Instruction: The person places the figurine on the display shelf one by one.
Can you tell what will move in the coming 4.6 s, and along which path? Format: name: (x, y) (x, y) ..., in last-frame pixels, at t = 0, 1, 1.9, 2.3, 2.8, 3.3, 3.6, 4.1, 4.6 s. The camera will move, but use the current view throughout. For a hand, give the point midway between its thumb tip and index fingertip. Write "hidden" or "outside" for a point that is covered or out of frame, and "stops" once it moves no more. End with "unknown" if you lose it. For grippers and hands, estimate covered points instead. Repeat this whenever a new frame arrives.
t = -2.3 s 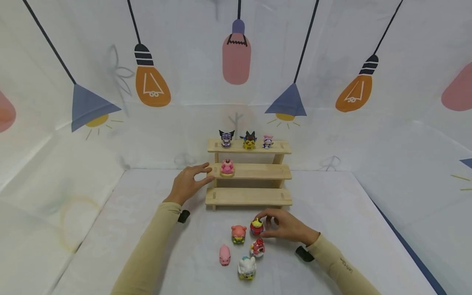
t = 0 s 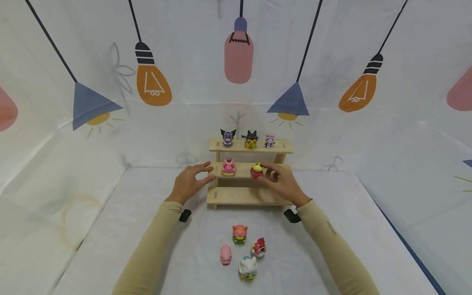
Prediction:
right hand: (260, 173) (253, 164) (262, 168) (265, 198) (266, 238) (262, 249) stops

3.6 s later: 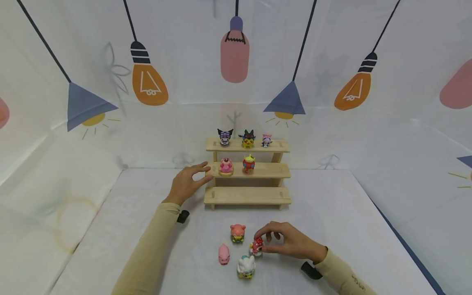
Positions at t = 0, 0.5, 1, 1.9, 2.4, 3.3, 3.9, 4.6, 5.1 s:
red and white bear figurine: (257, 247) (257, 247) (257, 245) (270, 201) (272, 170) (269, 163) stops
left hand: (211, 174) (211, 174) (210, 174) (210, 174) (211, 175) (211, 175) (210, 175) (211, 198) (211, 203)
right hand: (260, 247) (260, 246) (260, 245) (274, 199) (277, 166) (274, 157) (275, 157) (285, 166) (264, 213)

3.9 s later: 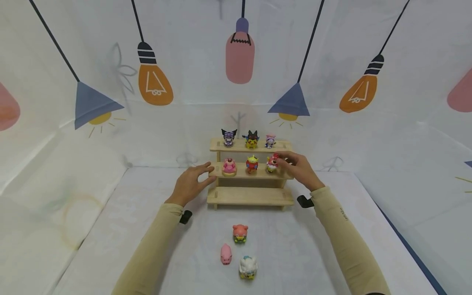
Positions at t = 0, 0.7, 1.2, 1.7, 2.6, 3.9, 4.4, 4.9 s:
yellow figurine with white hood: (249, 267) (249, 267) (249, 267) (249, 267) (248, 268) (249, 240) (255, 206) (245, 195)
left hand: (214, 175) (214, 197) (214, 202) stops
right hand: (279, 158) (288, 167) (267, 214) (258, 260) (248, 273) (250, 245) (258, 208) (248, 195)

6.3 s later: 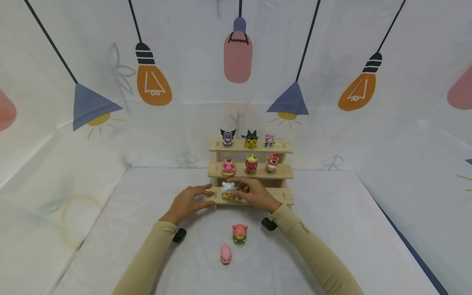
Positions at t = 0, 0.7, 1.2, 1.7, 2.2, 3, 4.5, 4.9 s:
coral and green figurine: (240, 234) (240, 234) (240, 234) (240, 234) (240, 233) (243, 232) (252, 192) (252, 191)
right hand: (229, 189) (238, 187) (242, 206) (241, 234) (239, 237) (242, 235) (253, 191) (252, 191)

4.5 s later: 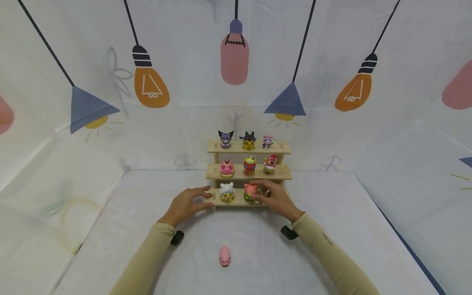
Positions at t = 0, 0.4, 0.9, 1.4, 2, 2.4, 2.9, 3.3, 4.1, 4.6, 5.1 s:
pink pig figurine: (224, 256) (224, 256) (224, 256) (224, 256) (224, 256) (224, 256) (224, 256) (225, 257) (225, 257) (225, 257) (231, 247)
right hand: (251, 192) (251, 192) (250, 191) (252, 190) (253, 199) (237, 226) (228, 251) (225, 257) (224, 261) (224, 260) (231, 251)

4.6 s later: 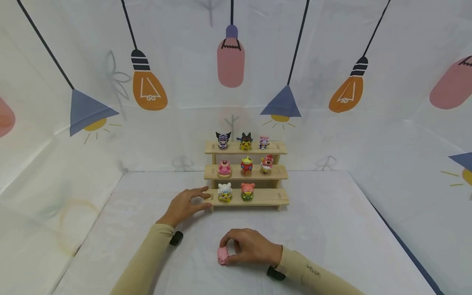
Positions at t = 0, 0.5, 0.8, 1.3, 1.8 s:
pink pig figurine: (223, 256) (229, 246) (238, 235) (260, 212) (268, 198)
right hand: (222, 258) (229, 249) (239, 238) (262, 214) (270, 200)

